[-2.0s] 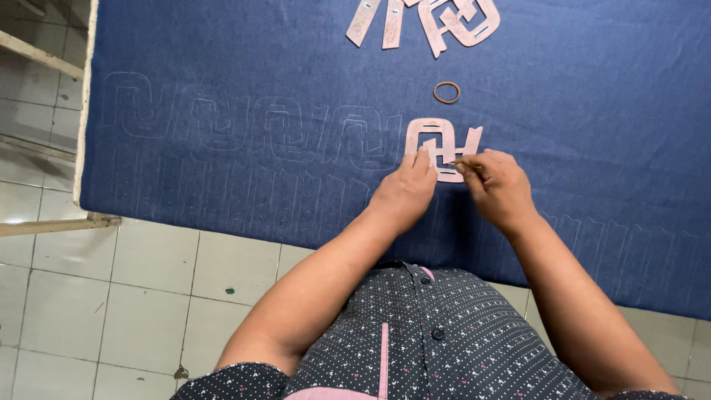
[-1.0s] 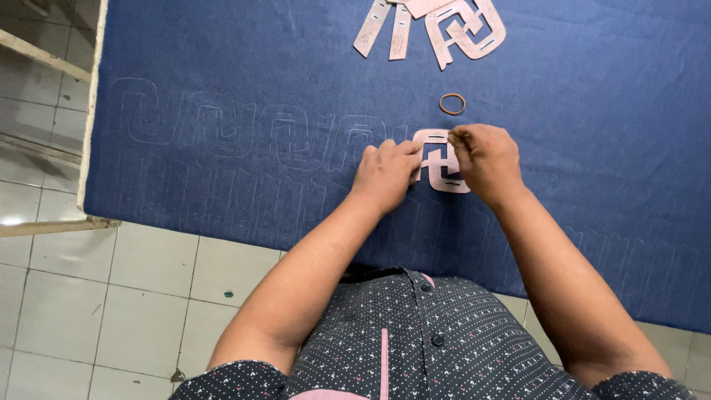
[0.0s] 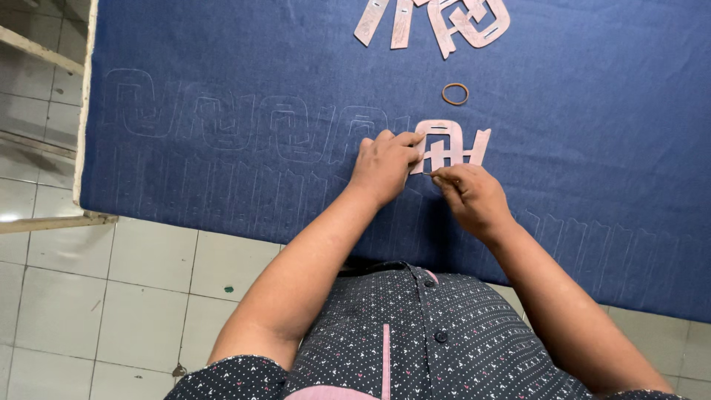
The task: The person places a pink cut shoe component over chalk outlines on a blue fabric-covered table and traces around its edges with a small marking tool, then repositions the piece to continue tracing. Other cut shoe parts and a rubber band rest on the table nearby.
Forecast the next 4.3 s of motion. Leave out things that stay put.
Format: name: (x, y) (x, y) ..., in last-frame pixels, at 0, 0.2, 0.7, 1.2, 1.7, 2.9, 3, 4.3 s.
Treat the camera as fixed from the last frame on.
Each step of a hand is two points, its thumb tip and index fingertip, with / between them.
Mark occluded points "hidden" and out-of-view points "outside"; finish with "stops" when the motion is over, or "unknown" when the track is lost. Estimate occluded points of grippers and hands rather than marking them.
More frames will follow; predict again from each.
small gold marking tool: (433, 174) (425, 176) (440, 150) (443, 141) (456, 153) (489, 135) (494, 126) (481, 183)
left hand: (409, 164)/(418, 162) (409, 163)/(418, 162) (416, 163)/(422, 154) (421, 164)/(426, 156) (434, 171)/(431, 165) (441, 173)/(452, 153) (441, 173)/(452, 154) (433, 170)/(441, 156)
right hand: (438, 182)/(438, 178) (427, 184)/(427, 179) (442, 153)/(444, 149) (443, 144)/(445, 142) (458, 156)/(458, 153) (486, 137)/(488, 135) (490, 126)/(492, 123) (479, 188)/(483, 185)

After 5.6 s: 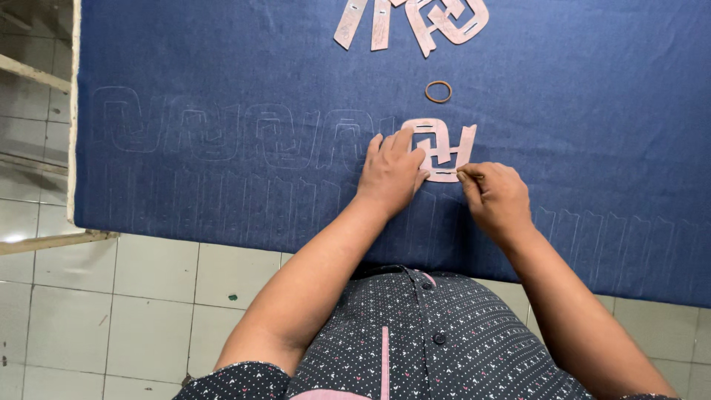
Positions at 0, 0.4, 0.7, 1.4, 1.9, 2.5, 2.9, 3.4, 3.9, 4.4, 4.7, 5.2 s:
pink interlocking-loop shoe template: (437, 151) (436, 151) (436, 151) (433, 150) (440, 175) (528, 154) (507, 159) stops
small gold marking tool: (462, 172) (453, 172) (462, 165) (440, 121) hidden hidden hidden (566, 161) hidden hidden hidden hidden
left hand: (426, 177)/(419, 161) (426, 176)/(420, 158) (426, 176)/(420, 159) (425, 174)/(421, 156) (423, 178)/(413, 140) (420, 176)/(411, 143) (419, 177)/(411, 146) (472, 194)/(473, 174) (471, 187)/(472, 177) stops
right hand: (461, 174)/(464, 172) (452, 175)/(457, 173) (463, 165)/(465, 164) (440, 120)/(440, 119) (435, 145)/(438, 129) (564, 180)/(561, 178) (554, 175)/(562, 171) (548, 174)/(554, 141) stops

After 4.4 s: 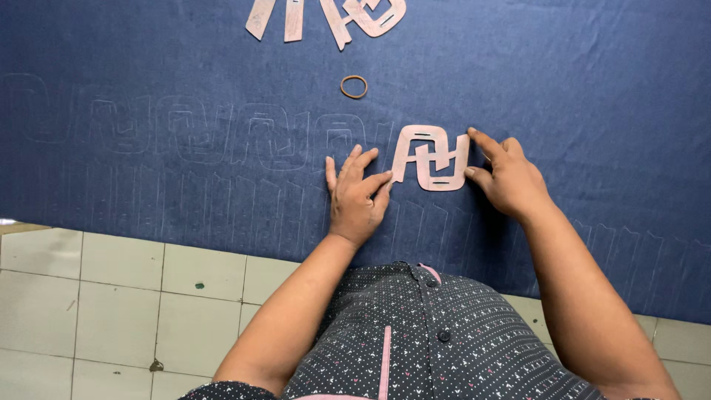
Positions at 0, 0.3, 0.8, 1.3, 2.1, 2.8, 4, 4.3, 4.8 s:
small gold marking tool: hidden hidden hidden hidden hidden (483, 149) (435, 124) (457, 154) (463, 170)
left hand: (389, 187)/(390, 177) (388, 187)/(389, 180) (388, 188)/(388, 182) (387, 188)/(388, 182) (388, 187)/(387, 180) (433, 188)/(428, 169) (430, 192)/(427, 170) stops
right hand: (469, 173)/(473, 132) (469, 175)/(473, 134) (469, 175)/(474, 136) (469, 175)/(475, 138) (467, 175)/(473, 138) (468, 158)/(474, 134) (436, 129)/(436, 127) (456, 154)/(462, 153) (464, 174)/(463, 168)

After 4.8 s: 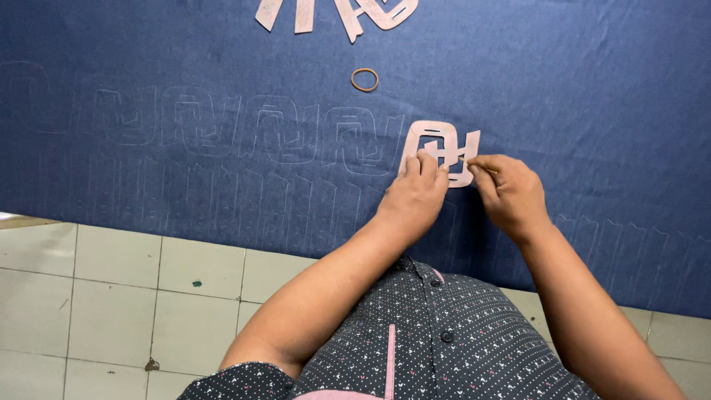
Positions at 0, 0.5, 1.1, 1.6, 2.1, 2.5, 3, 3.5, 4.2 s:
small gold marking tool: (473, 164) (457, 169) (458, 148) (426, 138) (424, 167) (420, 181) (429, 169) (444, 140) (458, 154)
left hand: (435, 185)/(439, 163) (425, 184)/(428, 171) (403, 164)/(413, 152) (401, 166)/(404, 171) (403, 168)/(406, 164) (403, 169)/(407, 166) (404, 167)/(407, 165) (407, 169)/(412, 153) (420, 169)/(421, 163)
right hand: (475, 168)/(473, 162) (460, 177)/(460, 170) (459, 150)/(460, 145) (426, 147)/(426, 141) (429, 177)/(426, 170) (425, 190)/(422, 182) (430, 173)/(430, 168) (438, 143)/(438, 141) (455, 158)/(456, 153)

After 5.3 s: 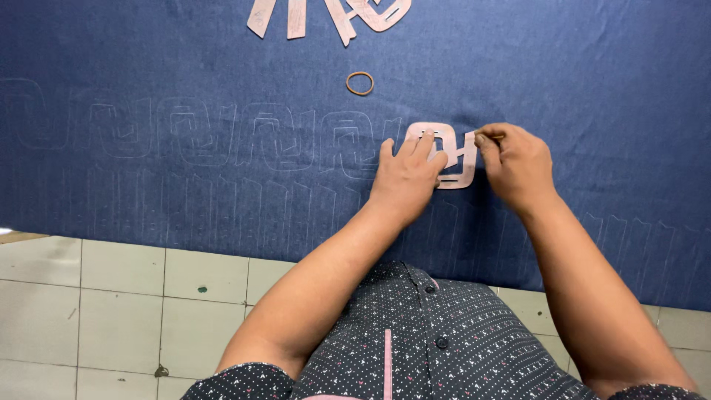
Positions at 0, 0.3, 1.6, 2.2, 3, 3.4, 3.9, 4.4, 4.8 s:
pink interlocking-loop shoe template: (441, 156) (441, 156) (440, 154) (440, 154) (436, 155) (441, 155) (474, 183) (522, 158) (525, 166)
small gold marking tool: (484, 133) (487, 131) (437, 166) (452, 183) (451, 131) (456, 112) (516, 145) (552, 165) (581, 181)
left hand: (436, 178)/(440, 159) (437, 179)/(439, 161) (411, 162)/(429, 146) (432, 182)/(426, 168) (428, 180)/(427, 163) (430, 182)/(428, 162) (426, 176)/(415, 144) (484, 202)/(479, 167) (483, 197)/(480, 172)
right hand: (481, 137)/(482, 134) (485, 131)/(485, 128) (438, 174)/(437, 167) (459, 189)/(459, 184) (447, 134)/(447, 129) (461, 120)/(454, 119) (502, 157)/(505, 156) (553, 186)/(551, 183) (560, 183)/(571, 161)

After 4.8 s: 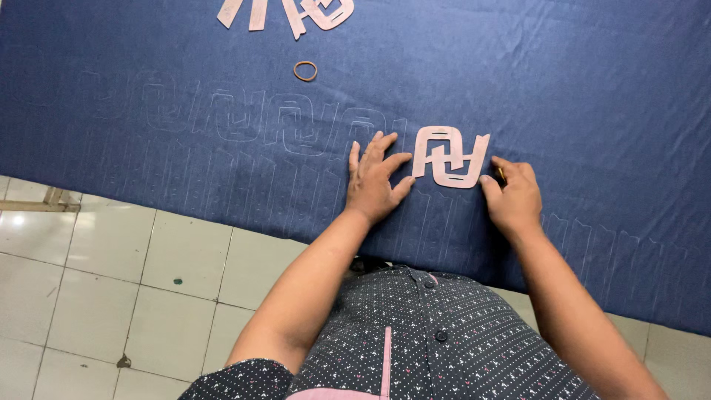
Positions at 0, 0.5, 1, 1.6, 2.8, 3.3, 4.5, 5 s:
small gold marking tool: (501, 174) (496, 174) (495, 150) (495, 151) (414, 151) (417, 130) (476, 166) (458, 166)
left hand: (411, 182)/(408, 158) (405, 178)/(409, 158) (405, 177)/(408, 158) (405, 177)/(408, 158) (440, 200)/(442, 176) (445, 182)/(439, 162) (435, 184)/(444, 163) (420, 171)/(427, 165)
right hand: (483, 175)/(493, 156) (478, 180)/(482, 155) (477, 162)/(486, 131) (477, 162)/(486, 130) (414, 154)/(414, 152) (416, 129)/(416, 127) (473, 168)/(473, 164) (460, 171)/(459, 166)

